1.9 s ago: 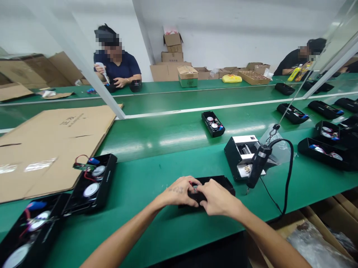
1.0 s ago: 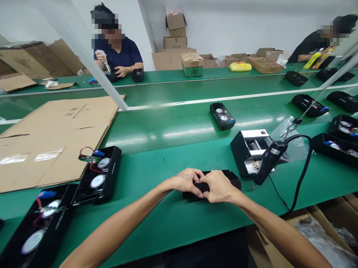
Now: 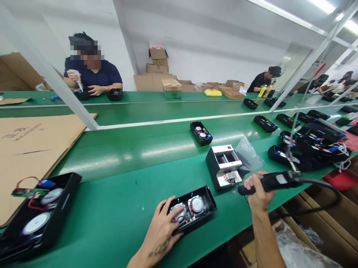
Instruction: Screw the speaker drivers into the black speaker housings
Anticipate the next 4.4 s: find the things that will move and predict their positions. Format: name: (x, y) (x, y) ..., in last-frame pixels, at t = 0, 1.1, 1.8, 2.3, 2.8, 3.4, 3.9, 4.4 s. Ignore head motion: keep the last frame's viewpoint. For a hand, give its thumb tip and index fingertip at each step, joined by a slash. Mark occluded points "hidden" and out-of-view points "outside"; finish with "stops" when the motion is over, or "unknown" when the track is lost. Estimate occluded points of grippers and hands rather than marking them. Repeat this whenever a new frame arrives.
black electric screwdriver: (270, 182) (224, 208) (238, 198) (248, 191) (247, 162) (267, 167) (254, 163) (244, 171)
left hand: (184, 232)/(178, 228) (189, 230)/(187, 224) (189, 224)/(191, 217) (183, 231)/(180, 228) (194, 225)/(193, 217) (193, 221)/(191, 221) stops
right hand: (250, 174)/(255, 174) (198, 211)/(201, 203) unknown

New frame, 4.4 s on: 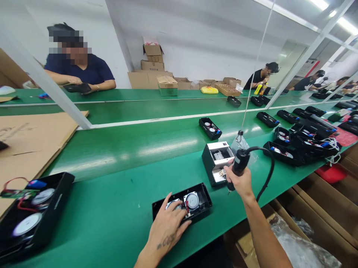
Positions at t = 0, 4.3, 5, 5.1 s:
black speaker housing with two drivers: (183, 205) (160, 136) stops
black electric screwdriver: (238, 167) (230, 169) stops
small green circuit board: hidden (182, 237) (172, 215) (169, 213)
left hand: (189, 217)/(187, 217) (141, 255)/(149, 250) (163, 231)/(170, 228) (163, 231)/(170, 225)
right hand: (225, 166)/(230, 163) (214, 219)/(204, 195) (176, 223)/(174, 209) (170, 230)/(171, 207)

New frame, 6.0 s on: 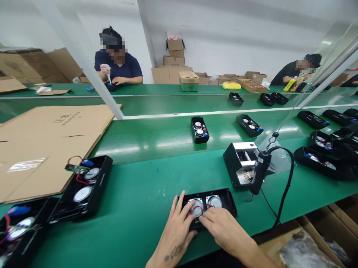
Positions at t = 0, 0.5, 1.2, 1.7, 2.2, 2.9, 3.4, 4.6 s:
black speaker housing with two drivers: (208, 208) (207, 207) (206, 196) (206, 195) (206, 196) (203, 205) (208, 198) (209, 199)
black electric screwdriver: (260, 172) (260, 172) (260, 172) (260, 172) (260, 172) (282, 182) (270, 162) (279, 185)
left hand: (187, 227)/(195, 218) (196, 228)/(199, 218) (199, 210)/(186, 202) (200, 210)/(187, 203) (198, 216)/(193, 210) (199, 224)/(194, 219) (206, 217)/(199, 213) (207, 218)/(201, 214)
right hand: (209, 220)/(202, 225) (211, 230)/(201, 225) (203, 205)/(196, 195) (199, 206)/(195, 194) (202, 213)/(196, 202) (266, 176)/(270, 175) (252, 165)/(259, 164) (254, 185)/(259, 177)

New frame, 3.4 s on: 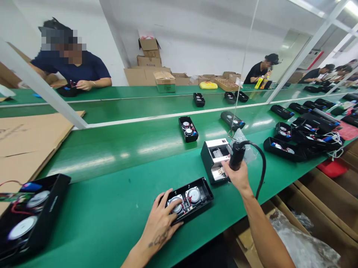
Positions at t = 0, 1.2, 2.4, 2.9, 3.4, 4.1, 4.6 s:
black electric screwdriver: (236, 158) (239, 179) hidden (247, 178) (263, 201) (258, 219) (253, 212)
left hand: (183, 222)/(175, 219) (184, 223)/(178, 221) (183, 216)/(187, 208) (172, 224)/(174, 222) (194, 237)/(196, 226) (197, 241)/(198, 243) (193, 225)/(187, 213)
right hand: (221, 162)/(228, 161) (219, 183)/(224, 174) unknown

